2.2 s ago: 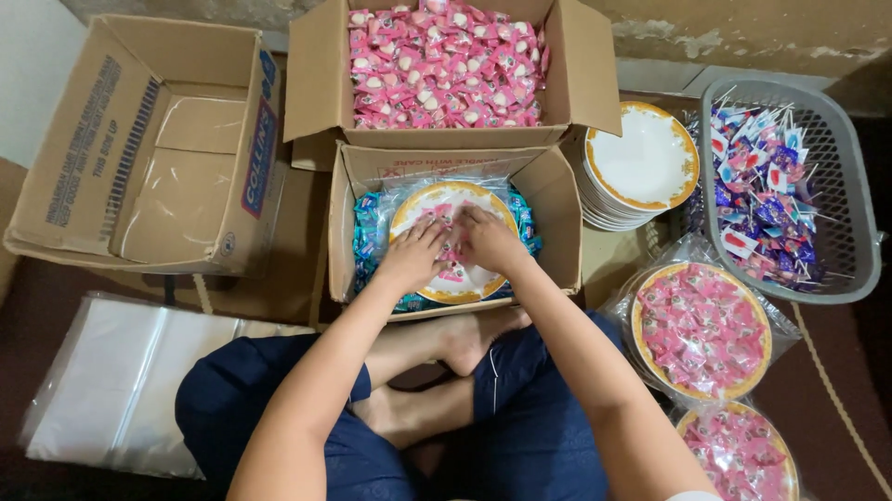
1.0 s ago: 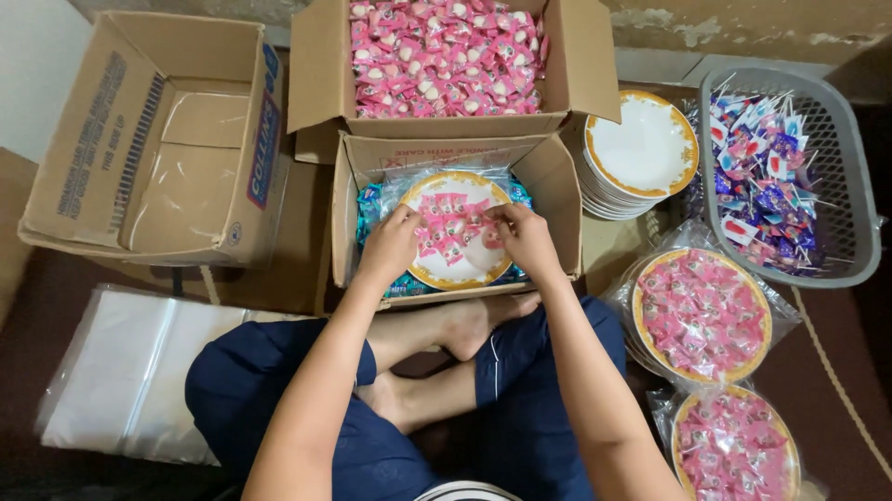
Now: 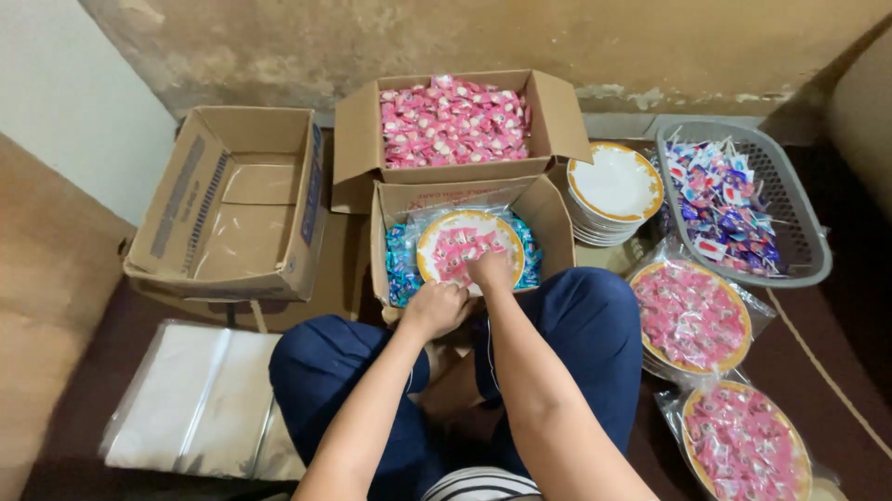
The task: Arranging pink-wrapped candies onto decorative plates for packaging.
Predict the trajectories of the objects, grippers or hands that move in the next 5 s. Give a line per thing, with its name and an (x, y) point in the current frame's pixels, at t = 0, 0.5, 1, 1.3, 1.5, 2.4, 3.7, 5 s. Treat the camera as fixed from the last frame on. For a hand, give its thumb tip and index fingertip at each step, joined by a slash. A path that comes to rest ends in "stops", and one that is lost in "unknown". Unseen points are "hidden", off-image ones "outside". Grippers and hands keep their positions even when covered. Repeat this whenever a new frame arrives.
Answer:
pink-wrapped candy: hidden hidden hidden hidden hidden (449, 142) (433, 244) hidden
pink-wrapped candy: hidden hidden hidden hidden hidden (512, 132) (497, 250) hidden
left hand: (467, 301)/(457, 298) (467, 333)/(440, 310) (470, 342)/(450, 318) (459, 273)/(448, 266) (443, 207)/(437, 185) (457, 145)/(459, 144) (434, 250)/(443, 245) (439, 159)/(444, 148)
right hand: (473, 262)/(484, 265) (446, 274)/(438, 271) (449, 271)/(443, 268) (475, 256)/(468, 251) (518, 191)/(516, 187) (515, 141)/(508, 127) (503, 254)/(492, 256) (515, 138)/(519, 120)

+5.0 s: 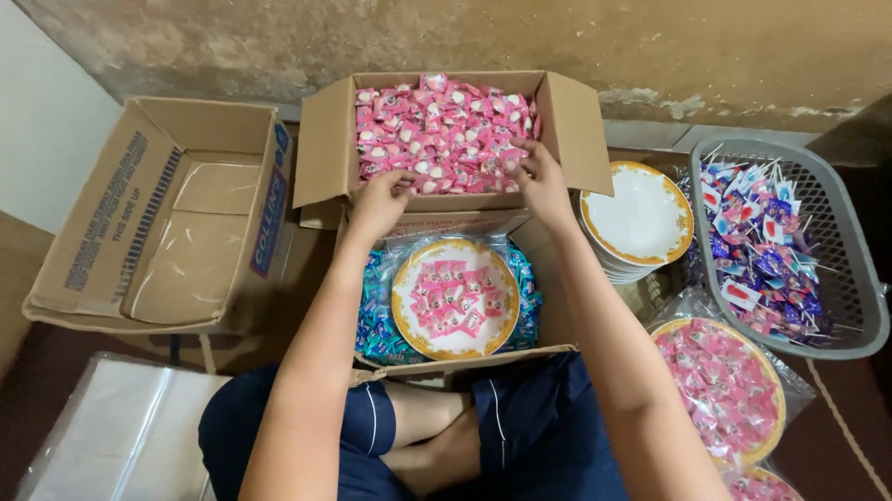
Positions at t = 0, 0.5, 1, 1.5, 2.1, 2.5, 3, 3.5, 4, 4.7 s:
pink-wrapped candy: (404, 185) (382, 189) (416, 290) (434, 315) hidden hidden hidden hidden hidden hidden
pink-wrapped candy: (519, 163) (488, 229) (496, 296) (495, 298) hidden hidden hidden hidden hidden hidden
pink-wrapped candy: hidden hidden hidden hidden hidden hidden (444, 206) (429, 284) (422, 300) hidden
pink-wrapped candy: hidden hidden hidden hidden hidden hidden (539, 160) (483, 283) (496, 291) hidden
left hand: (415, 196)/(420, 181) (392, 195)/(397, 185) (431, 296)/(429, 289) (430, 330)/(435, 323) (414, 214)/(409, 200) (435, 201)/(438, 186) (459, 222)/(449, 209) (422, 295)/(436, 281) (421, 313)/(429, 305) (409, 253)/(409, 235)
right hand: (511, 168)/(513, 143) (499, 241)/(495, 228) (497, 315)/(495, 297) (499, 309)/(497, 300) (521, 198)/(524, 192) (497, 178)/(494, 180) (531, 159)/(540, 140) (491, 282)/(487, 272) (497, 292)/(500, 296) (507, 240)/(513, 237)

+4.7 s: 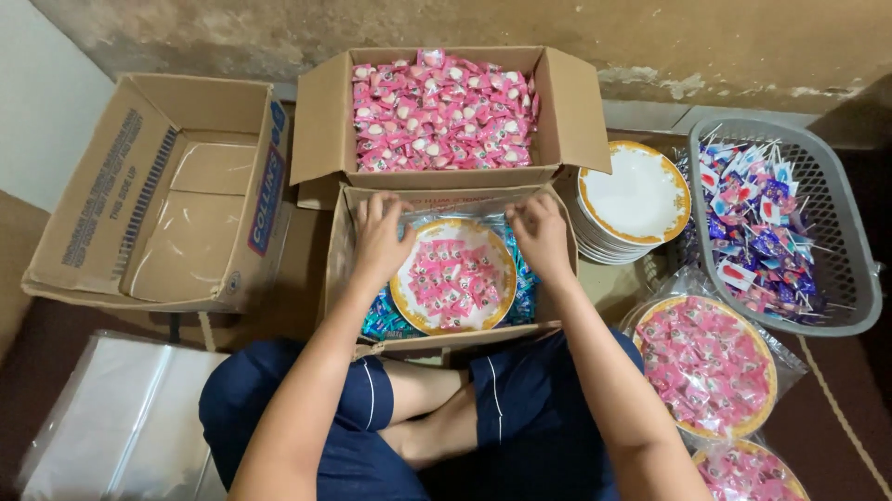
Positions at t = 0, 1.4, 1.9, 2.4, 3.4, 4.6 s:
pink-wrapped candy: hidden (388, 164) (435, 230) (414, 272) hidden hidden
pink-wrapped candy: hidden (504, 160) (493, 226) (495, 271) hidden hidden
left hand: (409, 230)/(409, 212) (403, 173)/(402, 163) (428, 240)/(427, 216) (418, 282)/(421, 276) (411, 159)/(407, 164) (427, 230)/(428, 212)
right hand: (507, 217)/(513, 214) (506, 164)/(509, 159) (501, 226)/(500, 225) (500, 269)/(493, 269) (484, 153)/(483, 135) (509, 196)/(492, 170)

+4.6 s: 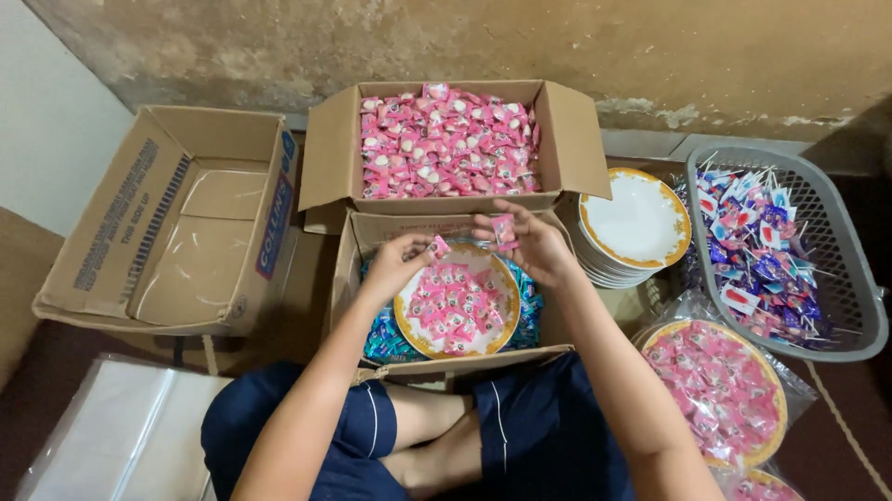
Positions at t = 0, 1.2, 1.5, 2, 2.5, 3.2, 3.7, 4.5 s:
pink-wrapped candy: (438, 248) (420, 307) hidden hidden hidden hidden hidden hidden
pink-wrapped candy: (505, 231) (497, 292) hidden hidden hidden hidden hidden hidden
pink-wrapped candy: hidden hidden hidden hidden hidden (420, 276) (411, 303) (421, 313)
pink-wrapped candy: hidden hidden hidden hidden hidden (495, 255) (494, 297) (495, 288)
left hand: (433, 257)/(434, 239) (417, 320)/(420, 313) (409, 267)/(409, 255) (426, 223)/(430, 182) (407, 207)/(417, 188) (418, 285)/(418, 265) (415, 320)/(412, 312) (429, 321)/(422, 308)
right hand: (514, 224)/(497, 199) (505, 295)/(496, 288) (511, 245)/(506, 239) (477, 178)/(472, 158) (491, 189)/(487, 173) (502, 257)/(494, 254) (501, 307)/(498, 298) (503, 295)/(497, 284)

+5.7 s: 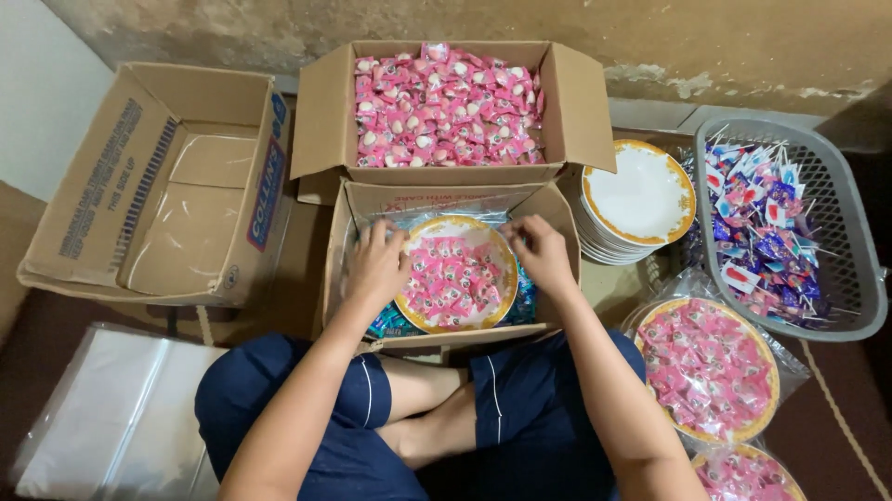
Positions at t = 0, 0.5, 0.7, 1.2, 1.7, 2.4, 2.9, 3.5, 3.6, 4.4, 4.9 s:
pink-wrapped candy: hidden hidden hidden (395, 155) (404, 278) (414, 282) hidden hidden hidden hidden hidden
pink-wrapped candy: hidden hidden hidden (526, 142) (481, 269) hidden hidden hidden hidden hidden hidden
pink-wrapped candy: hidden hidden hidden hidden hidden hidden hidden hidden hidden (422, 214) (421, 273)
pink-wrapped candy: hidden hidden hidden hidden hidden hidden hidden hidden hidden (519, 198) (498, 268)
left hand: (402, 257)/(403, 242) (429, 180)/(415, 161) (414, 193)/(411, 167) (398, 171)/(404, 148) (410, 289)/(413, 278) (417, 292)/(423, 277) (409, 239)/(411, 224) (429, 177)/(422, 159) (423, 182)/(418, 166) (420, 219)/(423, 205) (424, 283)/(431, 273)
right hand: (508, 237)/(506, 231) (493, 154)/(487, 131) (495, 161)/(496, 159) (524, 143)/(521, 132) (489, 274)/(481, 270) (522, 267)/(522, 251) (512, 226)/(506, 223) (498, 153)/(500, 152) (498, 155)/(500, 155) (513, 199)/(512, 189) (501, 277)/(497, 266)

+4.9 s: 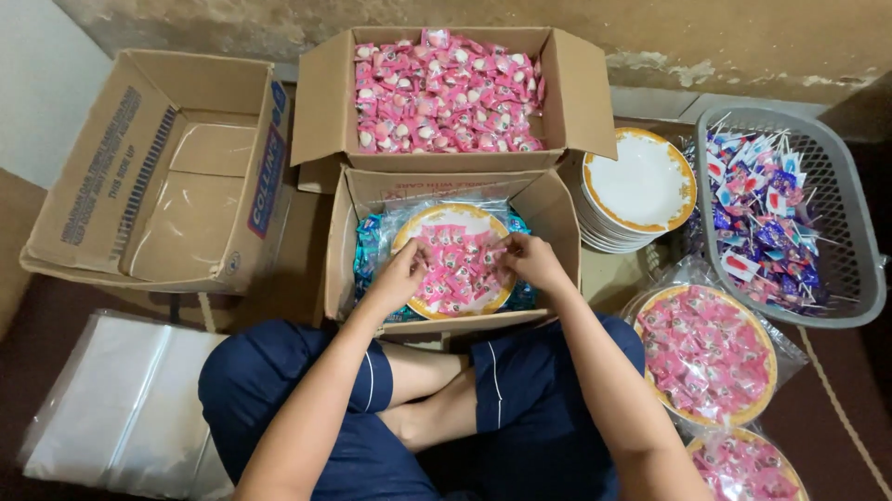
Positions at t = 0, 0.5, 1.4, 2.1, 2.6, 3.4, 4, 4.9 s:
pink-wrapped candy: hidden hidden hidden hidden (408, 134) (436, 241) (447, 236) (442, 249)
pink-wrapped candy: hidden hidden hidden hidden hidden hidden (480, 149) (499, 240)
left hand: (425, 266)/(432, 257) (427, 274)/(433, 266) (421, 256)/(431, 240) (448, 162)/(439, 143) (414, 151)/(415, 112) (438, 248)/(448, 240) (444, 249)/(457, 234) (432, 258)/(443, 264)
right hand: (502, 261)/(498, 250) (502, 259)/(504, 254) (509, 227)/(505, 222) (493, 138)/(481, 139) (500, 134)/(496, 107) (497, 138)/(486, 128) (480, 157)/(483, 157) (500, 253)/(501, 250)

